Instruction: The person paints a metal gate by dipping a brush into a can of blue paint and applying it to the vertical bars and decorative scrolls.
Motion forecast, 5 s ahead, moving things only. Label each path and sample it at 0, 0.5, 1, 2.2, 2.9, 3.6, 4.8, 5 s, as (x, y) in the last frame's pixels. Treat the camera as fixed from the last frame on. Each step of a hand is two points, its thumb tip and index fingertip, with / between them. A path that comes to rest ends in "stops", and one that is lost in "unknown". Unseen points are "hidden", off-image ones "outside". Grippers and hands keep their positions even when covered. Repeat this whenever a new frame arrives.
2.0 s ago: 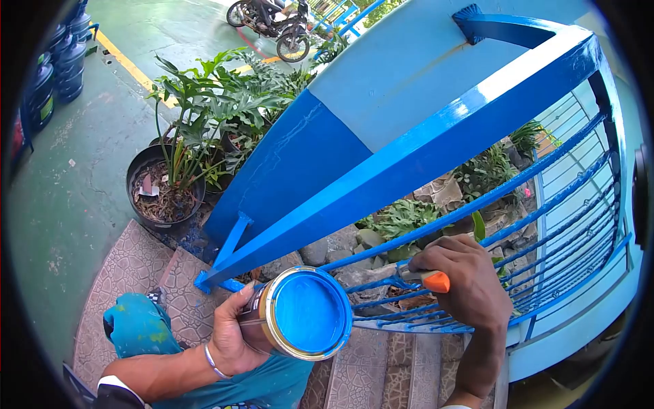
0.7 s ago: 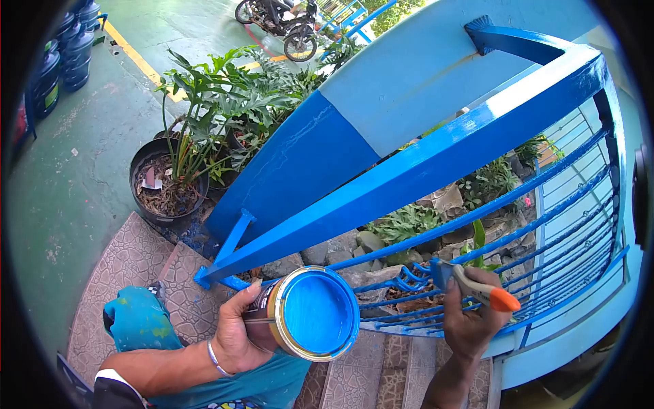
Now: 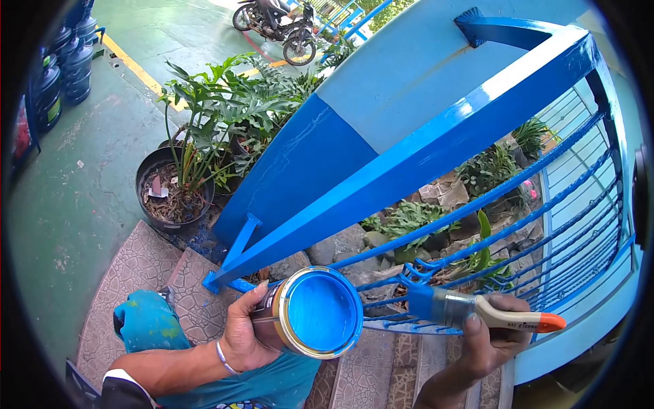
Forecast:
open can of blue paint: (309, 313) (312, 320) (313, 324) stops
paintbrush with orange-tipped wooden handle: (480, 310) (394, 311) (433, 300) (450, 271) (481, 279) (485, 289) (488, 289) (462, 290)
left hand: (262, 282)/(300, 285) (267, 289)/(302, 290) (270, 291)/(308, 296) (271, 290)/(303, 293) (271, 289)/(306, 294) (269, 288)/(306, 291) (273, 289)/(312, 293) (273, 289)/(312, 295)
right hand: (468, 317)/(498, 300) (365, 327)/(389, 299) (420, 303)/(440, 284) (435, 270)/(451, 261) (466, 274)/(484, 263) (470, 287)/(489, 278) (475, 285)/(486, 273) (455, 297)/(454, 280)

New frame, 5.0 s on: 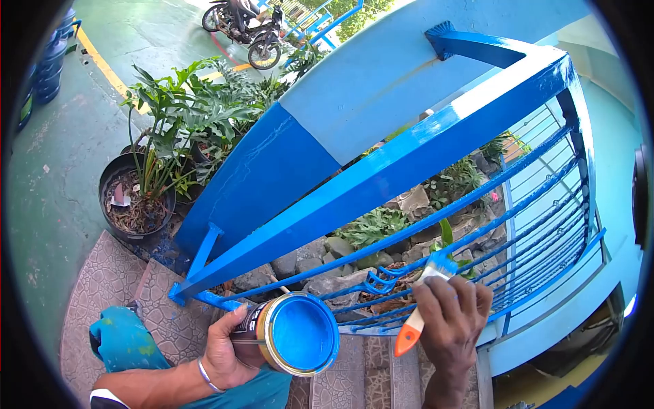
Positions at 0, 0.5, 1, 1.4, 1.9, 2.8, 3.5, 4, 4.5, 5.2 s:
open can of blue paint: (288, 334) (289, 335) (284, 331) (280, 332) (268, 324) (231, 323) (209, 326) (210, 324) (207, 324) (200, 323)
paintbrush with orange-tipped wooden handle: (427, 297) (421, 301) (486, 289) (460, 309) (470, 304) (389, 324) (418, 325) (410, 331) (405, 315) (412, 325)
left hand: (242, 304)/(280, 306) (242, 306)/(280, 306) (238, 306)/(270, 304) (240, 307)/(277, 306) (227, 302)/(269, 301) (224, 324)/(253, 299) (199, 328)/(234, 310) (199, 325)/(235, 309) (194, 323)/(231, 306) (186, 321)/(224, 306)
right hand: (421, 303)/(419, 288) (412, 303)/(412, 288) (469, 284)/(484, 276) (449, 299)/(464, 300) (462, 301)/(480, 298) (387, 325)/(392, 316) (417, 324)/(421, 322) (402, 333)/(414, 333) (408, 320)/(409, 316) (409, 326)/(414, 323)

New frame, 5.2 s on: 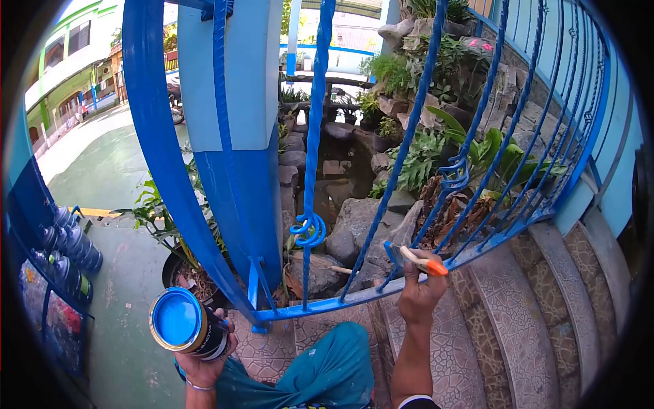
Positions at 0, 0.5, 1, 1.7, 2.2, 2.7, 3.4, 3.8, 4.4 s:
open can of blue paint: (187, 324) (194, 336) (196, 340) (195, 340) (195, 338) stops
paintbrush with orange-tipped wooden handle: (412, 258) (366, 171) (324, 174) (326, 162) (325, 181) (340, 195) (339, 190) (345, 190) (350, 191)
left hand: (175, 324)/(205, 309) (180, 336)/(210, 319) (185, 342)/(216, 322) (185, 341)/(216, 323) (184, 335)/(206, 318) (183, 332)/(204, 316) (184, 332)/(207, 315) stops
right hand: (408, 260)/(414, 253) (379, 163)/(377, 160) (339, 164)/(329, 156) (339, 147)/(330, 141) (337, 165)/(326, 158) (354, 185)/(348, 175) (354, 184)/(347, 174) (362, 178)/(356, 170) (366, 186)/(362, 177)

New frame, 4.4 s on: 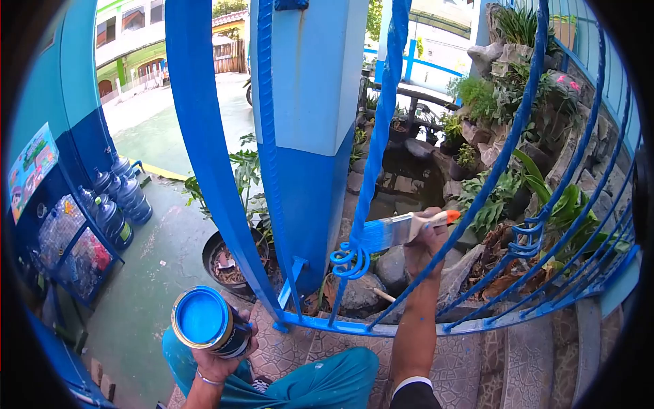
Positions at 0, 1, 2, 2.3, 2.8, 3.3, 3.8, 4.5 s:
paintbrush with orange-tipped wooden handle: (411, 227) (390, 258) (397, 263) (399, 244) (399, 257) (416, 253) (406, 267) (383, 227)
right hand: (430, 226)/(428, 214) (408, 251)/(403, 243) (413, 258)/(410, 247) (416, 243)/(414, 234) (413, 257)/(411, 246) (427, 263)/(431, 252) (421, 258)/(418, 249) (402, 218)/(395, 214)

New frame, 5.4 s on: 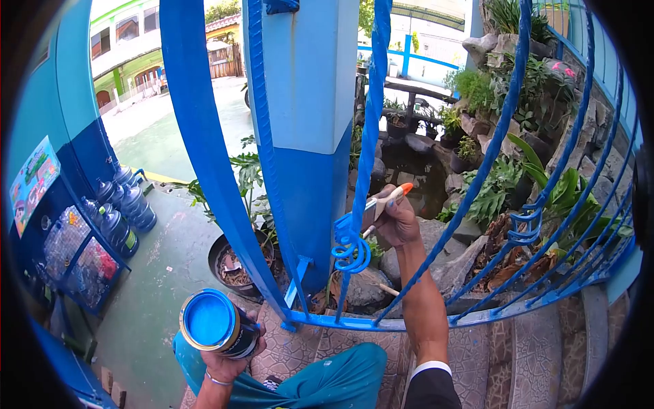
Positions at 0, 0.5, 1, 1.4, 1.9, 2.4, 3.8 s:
open can of blue paint: (218, 323) (217, 323) (215, 325) (214, 324) (228, 312) (228, 302) (215, 310)
paintbrush with orange-tipped wooden handle: (373, 210) (373, 214) (388, 229) (412, 253) (397, 362) (285, 319) (292, 279)
left hand: (205, 318)/(236, 309) (205, 318)/(235, 312) (203, 318)/(235, 311) (201, 316)/(232, 308) (203, 301)/(250, 301) (199, 288)/(240, 290) (191, 296)/(227, 295)
right hand: (392, 202)/(383, 193) (384, 205)/(373, 200) (406, 224)/(397, 216) (416, 251)/(423, 248) (396, 379)/(414, 372) (282, 340)/(268, 327) (283, 289)/(284, 283)

